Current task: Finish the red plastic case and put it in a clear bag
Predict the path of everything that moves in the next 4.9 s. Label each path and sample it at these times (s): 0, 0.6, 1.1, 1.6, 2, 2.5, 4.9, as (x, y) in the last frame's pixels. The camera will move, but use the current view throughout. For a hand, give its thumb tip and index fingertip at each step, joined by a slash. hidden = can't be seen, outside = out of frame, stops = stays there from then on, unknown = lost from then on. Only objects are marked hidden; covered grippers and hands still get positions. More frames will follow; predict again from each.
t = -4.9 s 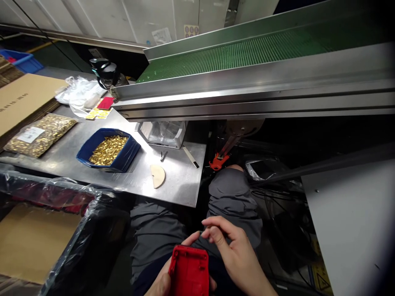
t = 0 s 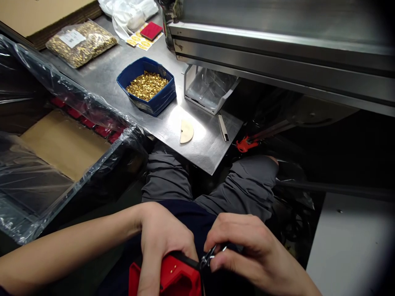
red plastic case with black trim: (171, 275) (173, 278) (174, 278) (174, 274) (189, 251) (198, 246) (200, 249)
small metal nail clipper: (211, 257) (217, 263) (212, 265) (203, 257) (239, 210) (226, 178) (219, 225)
right hand: (210, 267)/(205, 260) (223, 281)/(218, 262) (217, 285)/(210, 265) (218, 271)/(206, 258) (240, 216)/(235, 211) (228, 183)/(230, 177) (224, 233)/(217, 223)

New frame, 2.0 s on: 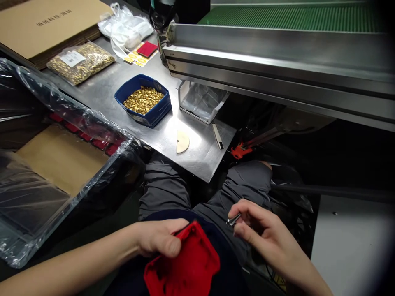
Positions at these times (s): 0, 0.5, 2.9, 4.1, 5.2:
red plastic case with black trim: (185, 265) (194, 259) (196, 262) (188, 257) (191, 264)
small metal nail clipper: (234, 220) (220, 187) (214, 236) (194, 237) (193, 235)
left hand: (171, 261)/(209, 261) (173, 271)/(206, 240) (201, 284)/(213, 267) (201, 272)/(206, 262) (201, 277)/(206, 268)
right hand: (234, 225)/(230, 221) (223, 192)/(225, 186) (219, 244)/(212, 234) (205, 248)/(196, 234) (204, 252)/(196, 235)

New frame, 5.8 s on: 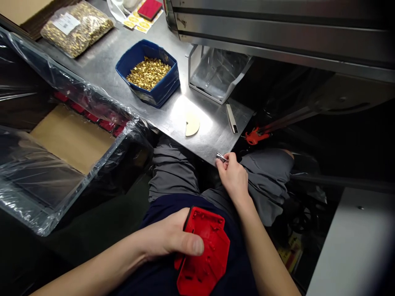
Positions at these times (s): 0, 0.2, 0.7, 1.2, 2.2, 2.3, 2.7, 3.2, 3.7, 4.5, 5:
red plastic case with black trim: (204, 251) (195, 226) (192, 192) (199, 190) (176, 214) (174, 214) (167, 214) (174, 218) (178, 223) stops
small metal nail clipper: (222, 159) (232, 161) (204, 221) (229, 180) (211, 133) (210, 127) (216, 124) stops
beige half-round buffing pad: (192, 124) (192, 124) (192, 124) (192, 124) (192, 124) (192, 124) (190, 119) (190, 231) (195, 228) (197, 233) (196, 226)
left hand: (204, 250)/(224, 236) (184, 200)/(211, 205) (177, 170)/(198, 179) (170, 171)/(191, 174) (169, 191)/(190, 188) (167, 190)/(186, 193) (166, 178)/(181, 187) (175, 179)/(187, 190) (184, 186)/(193, 198) (182, 189)/(191, 198) (177, 188)/(187, 197)
right hand: (219, 161)/(224, 160) (231, 161)/(227, 166) (199, 219)/(192, 213) (221, 178)/(228, 192) (210, 133)/(212, 134) (205, 129)/(211, 124) (186, 121)/(192, 116) (203, 245)/(194, 242) (203, 243)/(197, 237) (201, 241)/(195, 236) (198, 238)/(194, 235)

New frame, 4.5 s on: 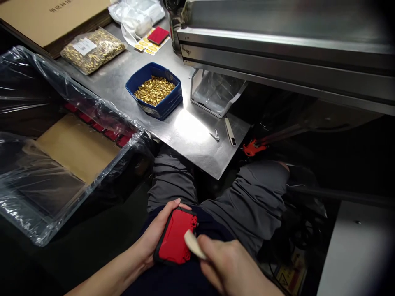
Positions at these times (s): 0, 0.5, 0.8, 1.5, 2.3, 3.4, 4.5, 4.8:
red plastic case with black trim: (177, 236) (174, 236) (174, 237) (176, 236) (177, 234) (175, 234) (156, 212) (156, 206)
beige half-round buffing pad: (194, 244) (194, 237) (187, 247) (190, 235) (195, 242) (190, 246) (182, 129) (182, 129)
left hand: (181, 199)/(189, 209) (176, 198)/(186, 207) (175, 198)/(185, 208) (177, 199)/(186, 207) (180, 199)/(190, 206) (178, 199)/(188, 205) (147, 191)/(172, 192) (147, 184)/(171, 186)
right hand: (199, 253)/(192, 247) (196, 249)/(191, 246) (192, 251)/(188, 249) (193, 247)/(187, 239) (197, 251)/(197, 252) (196, 246)/(196, 246) (254, 147)/(252, 144) (248, 155)/(247, 142)

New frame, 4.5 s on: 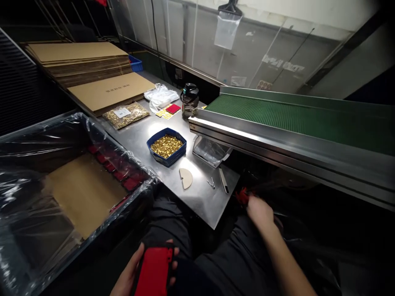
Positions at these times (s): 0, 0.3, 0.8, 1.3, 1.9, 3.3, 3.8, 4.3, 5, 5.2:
red plastic case with black trim: (154, 269) (157, 261) (154, 267) (151, 269) (147, 267) (211, 213) (210, 203) stops
orange air blow gun: (243, 197) (239, 197) (202, 280) (189, 294) (232, 245) (245, 195) stops
small clear plastic bag: hidden hidden hidden hidden hidden hidden hidden (212, 159) (237, 202) (241, 204)
left hand: (150, 241)/(170, 243) (153, 232)/(173, 236) (151, 243)/(161, 235) (149, 249)/(157, 234) (140, 239)/(154, 233) unknown
right hand: (245, 198)/(243, 194) (242, 204)/(240, 191) (218, 288)/(215, 280) outside/(207, 290) (245, 249)/(234, 237) (209, 222)/(219, 212) (223, 229)/(235, 217) (235, 238)/(230, 230) (249, 206)/(238, 205) (253, 214)/(243, 212)

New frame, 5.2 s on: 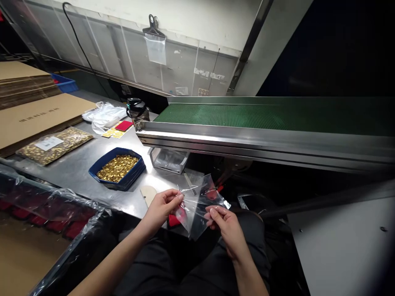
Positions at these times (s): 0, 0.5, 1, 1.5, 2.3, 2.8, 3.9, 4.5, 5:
red plastic case with black trim: (176, 217) (176, 217) (176, 217) (176, 217) (176, 217) (176, 217) (176, 217) (167, 264) (184, 255)
small clear plastic bag: (199, 203) (200, 217) (206, 215) (199, 225) (191, 235) (209, 230) (151, 265) (161, 245) (175, 246)
left hand: (186, 196)/(183, 198) (189, 199)/(183, 203) (190, 204)/(187, 207) (185, 202)/(185, 206) (182, 213)/(182, 217) (201, 247)/(194, 233) (150, 266)/(135, 282) (154, 247)/(145, 269) (162, 261)/(165, 263)
right hand: (210, 208)/(206, 209) (217, 209)/(213, 209) (196, 225)/(193, 225) (187, 251)/(187, 243) (193, 240)/(190, 244) (197, 236)/(203, 246) (172, 245)/(173, 241) (182, 280)/(177, 276) (190, 269)/(191, 274)

